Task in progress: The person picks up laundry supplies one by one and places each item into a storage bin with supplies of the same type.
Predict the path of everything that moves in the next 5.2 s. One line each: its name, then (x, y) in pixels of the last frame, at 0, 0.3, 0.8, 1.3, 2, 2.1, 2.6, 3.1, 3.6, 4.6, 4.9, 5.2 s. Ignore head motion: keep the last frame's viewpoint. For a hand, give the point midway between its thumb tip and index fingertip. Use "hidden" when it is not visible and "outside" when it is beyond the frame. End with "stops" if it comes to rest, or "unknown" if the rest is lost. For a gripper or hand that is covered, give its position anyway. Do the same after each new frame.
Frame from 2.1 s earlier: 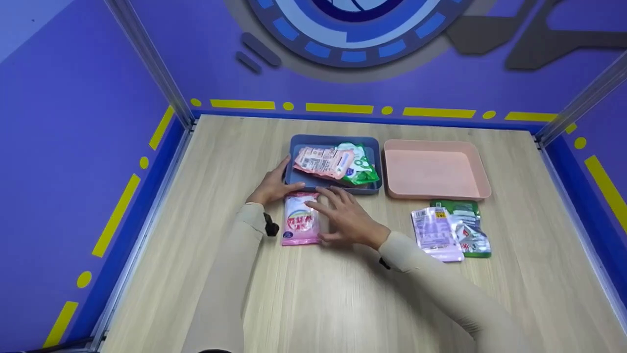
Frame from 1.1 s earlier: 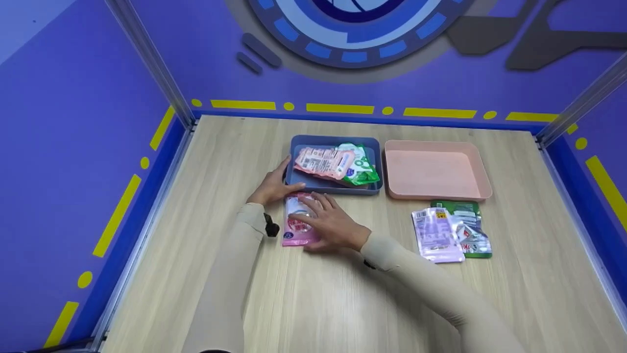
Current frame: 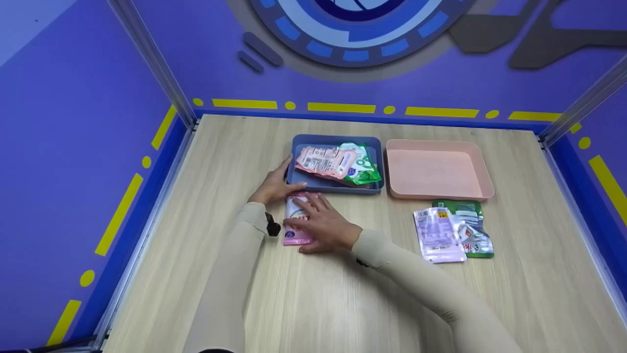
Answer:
small pink and white laundry packet with red logo: (300, 219) (301, 219) (311, 220) (317, 220) (326, 220) (327, 220) (333, 220) (337, 219) (339, 218) (343, 217) stops
right hand: (296, 239) (297, 240) (305, 241) (313, 242) (323, 235) (324, 234) (330, 230) (336, 228) (338, 227) (345, 227) stops

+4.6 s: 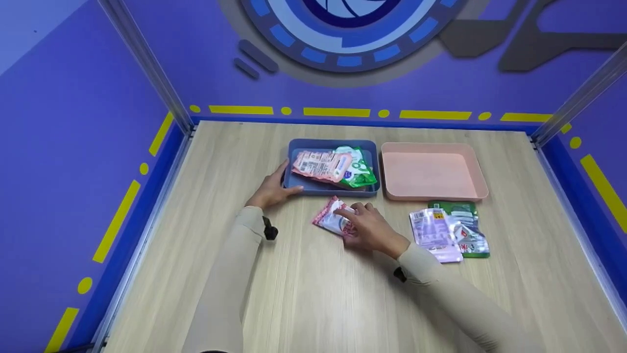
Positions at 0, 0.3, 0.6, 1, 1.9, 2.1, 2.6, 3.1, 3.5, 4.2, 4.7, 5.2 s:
small pink and white laundry packet with red logo: (340, 220) (341, 219) (344, 219) (350, 219) (357, 221) (358, 220) (362, 217) (364, 215) (363, 214) (360, 210) (358, 206) (356, 200)
right hand: (342, 229) (343, 229) (347, 229) (352, 230) (360, 231) (362, 231) (366, 228) (368, 227) (367, 226) (364, 221) (362, 216) (360, 211)

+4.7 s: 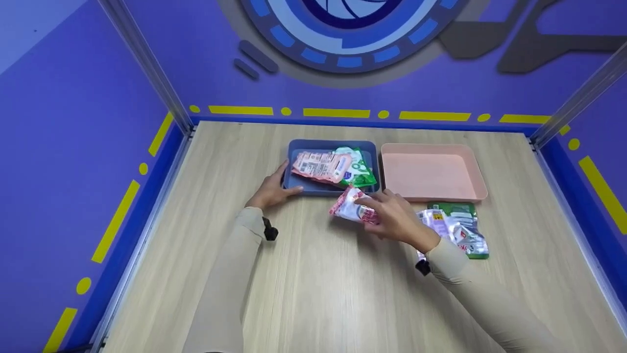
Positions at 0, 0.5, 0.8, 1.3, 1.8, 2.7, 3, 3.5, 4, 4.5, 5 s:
small pink and white laundry packet with red logo: (358, 207) (356, 201) (356, 198) (356, 195) (356, 192) (356, 189) (356, 188) (354, 182) (353, 175) (352, 170) (350, 166)
right hand: (362, 217) (360, 211) (361, 209) (359, 206) (360, 204) (360, 201) (359, 198) (360, 192) (359, 185) (357, 181) (353, 176)

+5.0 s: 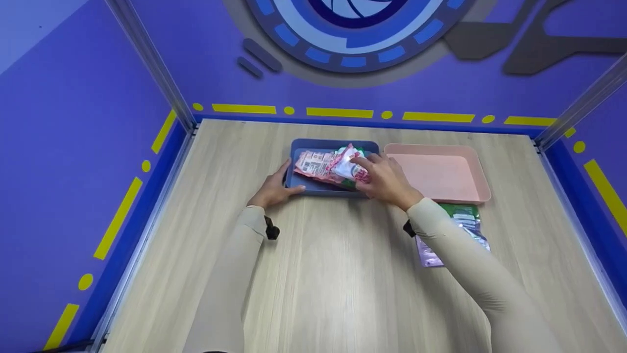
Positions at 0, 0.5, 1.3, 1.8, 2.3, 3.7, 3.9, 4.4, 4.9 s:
small pink and white laundry packet with red logo: (353, 166) (352, 159) (353, 153) (353, 155) (351, 158) (352, 160) stops
right hand: (355, 176) (354, 169) (356, 162) (356, 164) (354, 167) (356, 167) (356, 167) (355, 168) (360, 172)

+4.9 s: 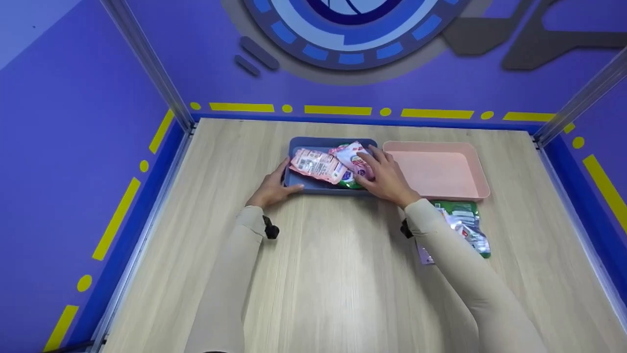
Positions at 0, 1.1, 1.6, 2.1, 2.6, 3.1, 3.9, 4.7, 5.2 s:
lavender detergent pouch: (425, 254) (425, 254) (425, 254) (425, 254) (425, 254) (425, 254) (425, 254) (425, 254) (461, 240)
left hand: (299, 175) (304, 175) (347, 176) (380, 185) (393, 186) stops
right hand: (359, 170) (406, 188) (425, 200) (438, 211) (440, 221) (436, 229) (436, 235) (431, 236) (426, 236)

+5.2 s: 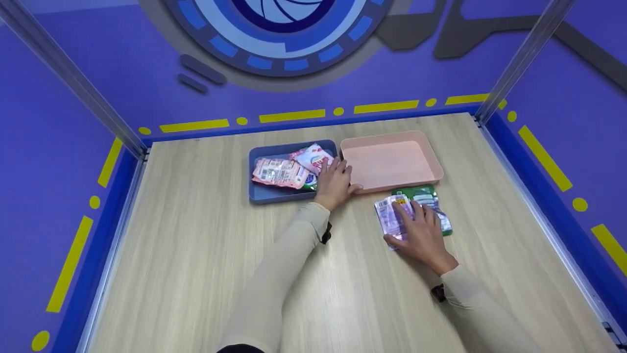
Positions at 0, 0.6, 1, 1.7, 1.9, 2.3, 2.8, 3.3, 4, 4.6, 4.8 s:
lavender detergent pouch: (398, 223) (398, 221) (398, 218) (398, 216) (398, 216) (398, 216) (399, 215) (401, 214) (405, 210) (409, 202) (407, 199)
right hand: (392, 224) (392, 224) (393, 224) (395, 223) (396, 223) (395, 224) (396, 224) (397, 223) (403, 220) (407, 211) (406, 209)

